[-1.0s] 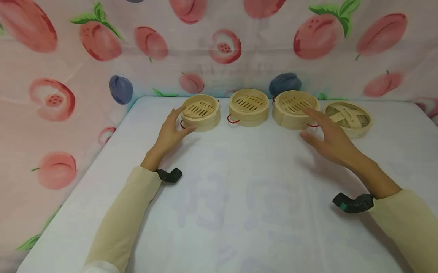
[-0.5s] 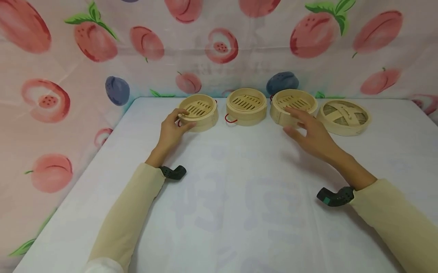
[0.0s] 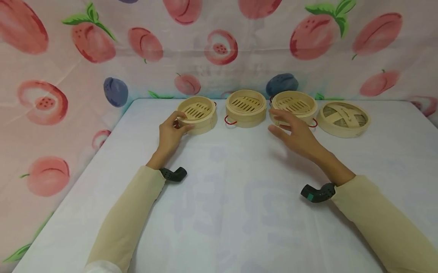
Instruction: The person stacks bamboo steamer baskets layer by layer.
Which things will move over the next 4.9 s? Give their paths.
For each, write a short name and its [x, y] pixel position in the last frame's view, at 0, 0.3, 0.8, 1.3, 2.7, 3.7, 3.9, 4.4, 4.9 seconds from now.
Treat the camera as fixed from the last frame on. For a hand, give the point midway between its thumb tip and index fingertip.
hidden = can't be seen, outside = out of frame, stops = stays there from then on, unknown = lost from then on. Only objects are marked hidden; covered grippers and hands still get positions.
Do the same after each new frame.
bamboo steamer basket with red handles: [197, 114] [195, 114] [195, 107] [205, 108] [250, 133] [270, 152] stops
left hand: [191, 121] [189, 120] [185, 113] [190, 115] [232, 137] [251, 154] stops
right hand: [270, 119] [264, 117] [250, 109] [236, 106] [271, 133] [292, 155] [292, 157] stops

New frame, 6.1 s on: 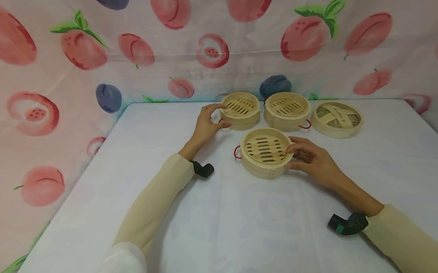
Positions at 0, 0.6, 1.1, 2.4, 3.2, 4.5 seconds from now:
bamboo steamer basket with red handles: [266, 153] [266, 154] [268, 154] [268, 154] [267, 157] [268, 169]
bamboo steamer basket with red handles: [240, 111] [240, 111] [242, 112] [241, 106] [252, 122] [271, 134]
left hand: [230, 115] [233, 114] [233, 115] [231, 110] [241, 125] [256, 135]
right hand: [289, 159] [288, 158] [290, 151] [290, 151] [291, 151] [302, 133]

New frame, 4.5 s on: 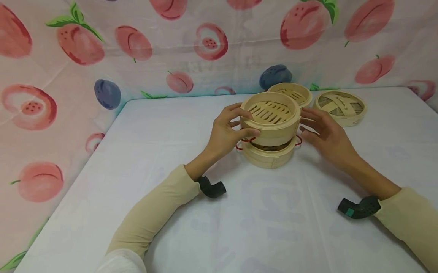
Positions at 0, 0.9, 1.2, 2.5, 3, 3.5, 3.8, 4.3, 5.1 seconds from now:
bamboo steamer basket with red handles: [271, 118] [272, 125] stops
left hand: [256, 125] [256, 131] [255, 133] [257, 136] [255, 136] [253, 133] stops
right hand: [304, 122] [299, 125] [300, 123] [298, 129] stops

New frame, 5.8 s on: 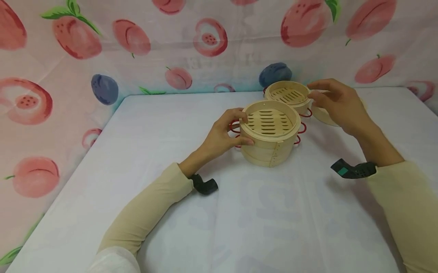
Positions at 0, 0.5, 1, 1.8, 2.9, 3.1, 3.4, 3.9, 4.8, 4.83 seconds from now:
bamboo steamer basket with red handles: [288, 95] [288, 95] [288, 95] [286, 97] [296, 86] [301, 80] [303, 76] [295, 80] [281, 93] [281, 93]
left hand: [251, 132] [251, 132] [251, 131] [250, 131] [250, 131] [250, 131] [251, 131] [251, 131] [249, 122] [249, 122]
right hand: [309, 91] [305, 99] [299, 106] [298, 110] [310, 94] [315, 87] [318, 83] [313, 87] [305, 96] [305, 96]

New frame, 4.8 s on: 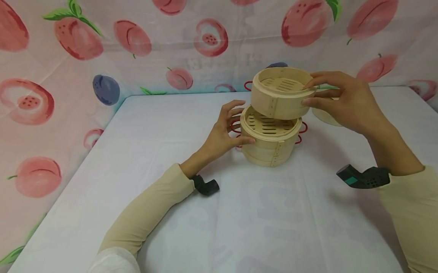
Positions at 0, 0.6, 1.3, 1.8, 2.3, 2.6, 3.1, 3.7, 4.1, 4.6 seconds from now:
bamboo steamer basket with red handles: [270, 130] [270, 137] [269, 141] [270, 142] stops
bamboo steamer basket with red handles: [281, 93] [276, 99] [274, 105] [274, 107] stops
right hand: [305, 96] [300, 101] [297, 110] [295, 116] [294, 117] [293, 121] [295, 118] [295, 116] [297, 113] [299, 111]

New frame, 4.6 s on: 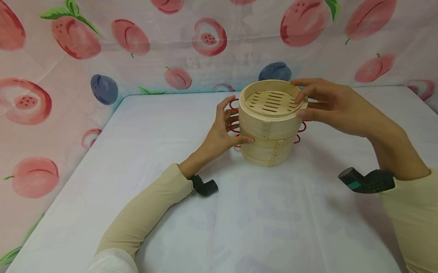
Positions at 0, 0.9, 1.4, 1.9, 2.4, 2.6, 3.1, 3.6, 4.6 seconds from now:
left hand: [244, 118] [244, 118] [245, 120] [244, 121] [244, 117] [246, 116] [252, 119] stops
right hand: [297, 111] [300, 109] [301, 107] [301, 106] [303, 107] [304, 106] [304, 106] [304, 106] [344, 92]

